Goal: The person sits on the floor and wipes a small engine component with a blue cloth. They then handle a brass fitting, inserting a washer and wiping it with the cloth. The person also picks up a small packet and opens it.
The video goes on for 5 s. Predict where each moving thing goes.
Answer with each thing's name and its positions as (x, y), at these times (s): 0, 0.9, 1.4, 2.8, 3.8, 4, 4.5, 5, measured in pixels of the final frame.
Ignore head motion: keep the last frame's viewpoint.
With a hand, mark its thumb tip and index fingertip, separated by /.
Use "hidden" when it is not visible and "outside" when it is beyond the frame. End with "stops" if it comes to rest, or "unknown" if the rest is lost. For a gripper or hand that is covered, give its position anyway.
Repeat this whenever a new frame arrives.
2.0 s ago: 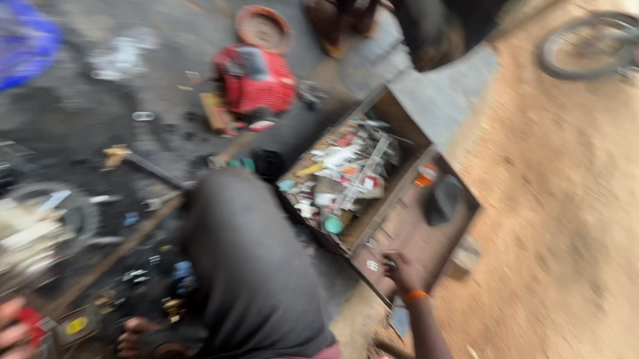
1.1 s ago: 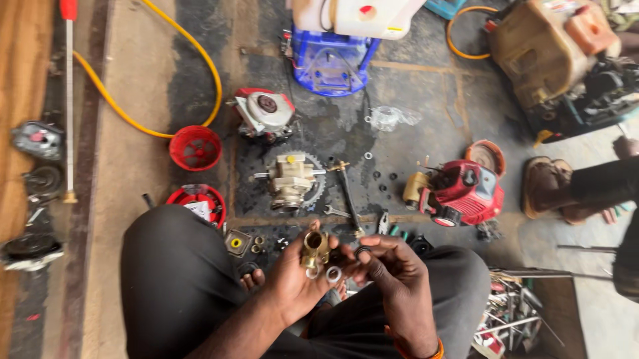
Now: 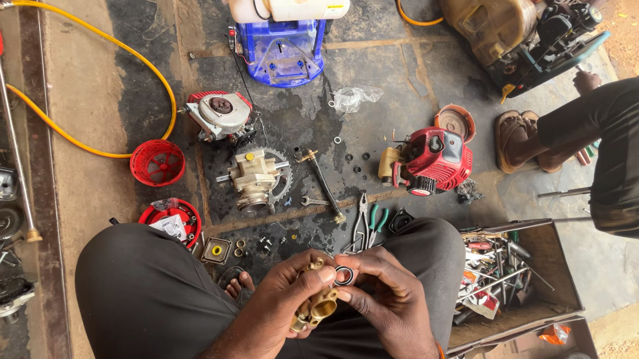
brass pump fitting: (316, 304) (315, 309) (300, 285) (299, 270) (285, 247) (287, 247) (290, 246) (303, 254)
black rubber seal ring: (343, 275) (342, 282) (358, 267) hidden (317, 240) (318, 240) (314, 247) hidden
white plastic washer: hidden hidden hidden (318, 294) (310, 265) hidden hidden hidden
left hand: (320, 271)/(336, 277) (320, 280)/(333, 278) (304, 255)/(325, 276) (291, 237)/(318, 262) (276, 221)/(305, 241) (275, 221)/(305, 242) (277, 222)/(304, 248) (290, 229)/(312, 251)
right hand: (342, 294)/(340, 260) (343, 303)/(338, 270) (360, 284)/(351, 259) (338, 285)/(344, 267) (324, 264)/(320, 249) (303, 283)/(298, 265) (301, 285)/(295, 265) (321, 257)/(322, 248)

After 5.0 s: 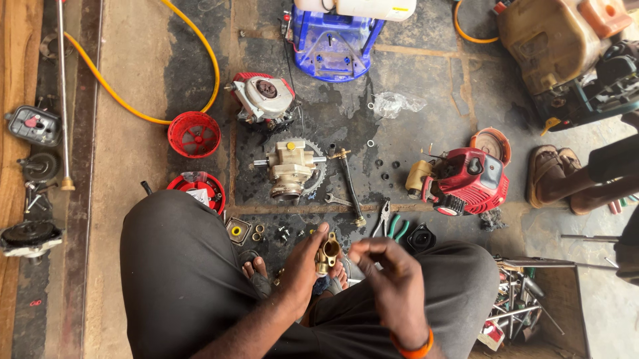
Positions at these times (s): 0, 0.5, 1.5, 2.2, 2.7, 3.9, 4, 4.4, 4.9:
brass pump fitting: (327, 253) (324, 255) (315, 243) (326, 255) (315, 244) (327, 254) (326, 253) (310, 240) (328, 253)
left hand: (318, 227)/(336, 253) (320, 228)/(334, 252) (305, 220)/(329, 241) (317, 225)/(334, 248) (304, 221)/(329, 238) (332, 235)/(327, 259) (330, 233)/(329, 259) (303, 215)/(321, 239) (318, 227)/(331, 249)
right hand: (349, 260)/(352, 251) (336, 264)/(338, 247) (332, 273)/(336, 258) (332, 271)/(338, 250) (341, 257)/(347, 245) (337, 261)/(342, 256) (337, 260)/(341, 255) (325, 271)/(326, 255) (347, 248)/(344, 240)

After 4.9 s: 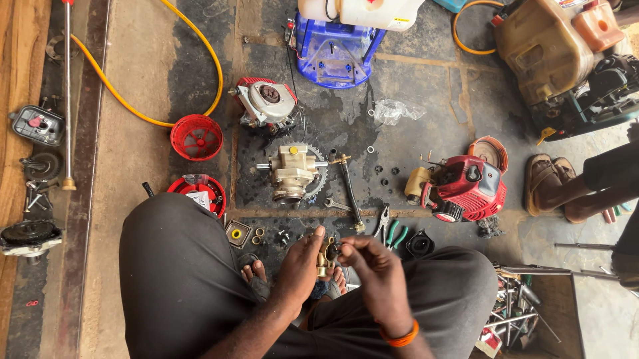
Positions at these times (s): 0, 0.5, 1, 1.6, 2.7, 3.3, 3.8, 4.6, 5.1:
brass pump fitting: (326, 256) (322, 253) (320, 255) (324, 254) (314, 233) (311, 240) (315, 239) (311, 237) (237, 200)
left hand: (317, 230)/(330, 253) (320, 231)/(320, 251) (320, 233)/(319, 252) (327, 235)/(320, 255) (320, 210)/(312, 233) (315, 211)/(316, 235) (321, 213)/(320, 234) (315, 208)/(313, 233) (221, 175)/(238, 195)
right hand: (346, 251)/(343, 244) (334, 257)/(339, 250) (331, 258)/(337, 251) (336, 259)/(344, 253) (330, 243)/(339, 224) (322, 239)/(326, 231) (324, 244)/(332, 235) (327, 237)/(331, 228) (268, 243)/(271, 239)

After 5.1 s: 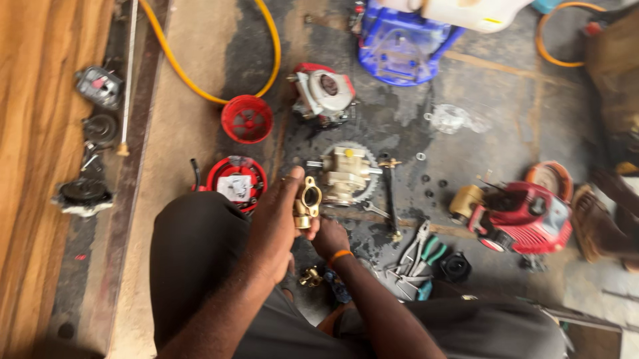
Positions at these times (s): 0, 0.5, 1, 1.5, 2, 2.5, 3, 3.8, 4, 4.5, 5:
brass pump fitting: (307, 202) (264, 193) (270, 194) (271, 195) (291, 201) (347, 222) (353, 225) (366, 233) (364, 236) (362, 226) (363, 224)
small brass bushing ring: hidden hidden hidden hidden (314, 236) (428, 247) (428, 231) (393, 246) (386, 240) (372, 229) (375, 225)
left hand: (295, 173)/(308, 196) (247, 162)/(265, 185) (254, 162)/(272, 188) (253, 165)/(272, 189) (279, 173)/(297, 187) (343, 203)/(353, 224) (354, 206)/(359, 228) (363, 209)/(368, 232) (364, 209)/(370, 230) (360, 203)/(374, 225) (357, 201)/(369, 221)
right hand: (312, 233)/(315, 229) (289, 224)/(291, 217) (285, 221)/(285, 222) (285, 229)/(287, 226) (318, 241)/(320, 236) (422, 234)/(412, 222) (435, 228)/(424, 212) (386, 249)/(388, 234) (374, 251)/(380, 239) (378, 248)/(388, 228) (379, 244)/(383, 235)

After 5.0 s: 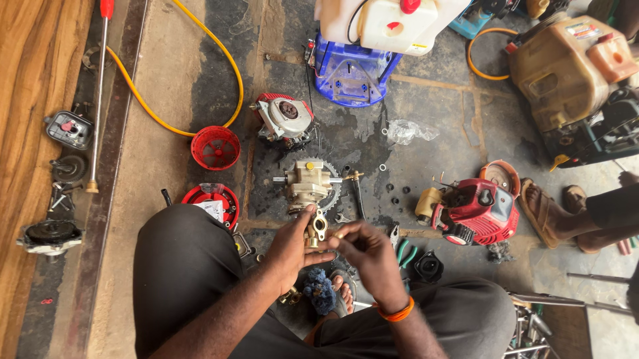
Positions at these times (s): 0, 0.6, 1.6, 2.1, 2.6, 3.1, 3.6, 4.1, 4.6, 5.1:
brass pump fitting: (316, 229) (320, 236) (328, 237) (333, 245) (194, 199) (186, 194) (227, 196) (329, 243) (318, 251) (316, 244)
white oval flange plate: hidden hidden hidden hidden hidden hidden (258, 250) (355, 240) (353, 236) (346, 236)
left hand: (308, 209)/(322, 227) (318, 211)/(322, 226) (337, 229)/(341, 233) (337, 230)/(352, 243) (186, 184)/(209, 184) (173, 181)/(196, 179) (223, 187)/(236, 185) (336, 238)/(338, 231) (320, 232)/(337, 235) (306, 211)/(330, 231)
right hand: (331, 243)/(334, 235) (328, 245)/(338, 225) (344, 233)/(335, 215) (350, 231)/(321, 223) (239, 262)/(236, 255) (214, 263)/(209, 253) (266, 244)/(262, 249) (368, 237)/(363, 237) (369, 236)/(363, 235) (359, 236)/(354, 236)

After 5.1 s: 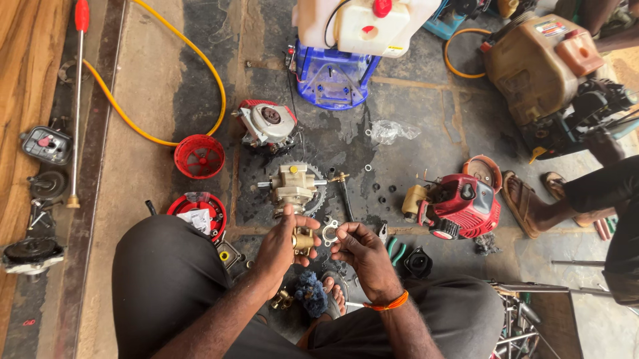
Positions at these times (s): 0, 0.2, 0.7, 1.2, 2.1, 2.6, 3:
white oval flange plate: (330, 232) (330, 231) (325, 228) (320, 225) (329, 228) (335, 230) hidden
blue cloth: (310, 293) (310, 293) (310, 293) (300, 281) (354, 214) (373, 213) (347, 224)
left hand: (290, 210)/(315, 228) (308, 218)/(323, 226) (322, 235)/(320, 237) (316, 233)/(309, 235) (327, 242)/(327, 242) (329, 238)/(322, 241) (336, 240)/(333, 239)
right hand: (343, 232)/(338, 232) (344, 232)/(338, 231) (342, 233)/(334, 229) (311, 272)/(318, 264) (353, 214)/(355, 205) (384, 212)/(379, 207) (346, 227)/(340, 230)

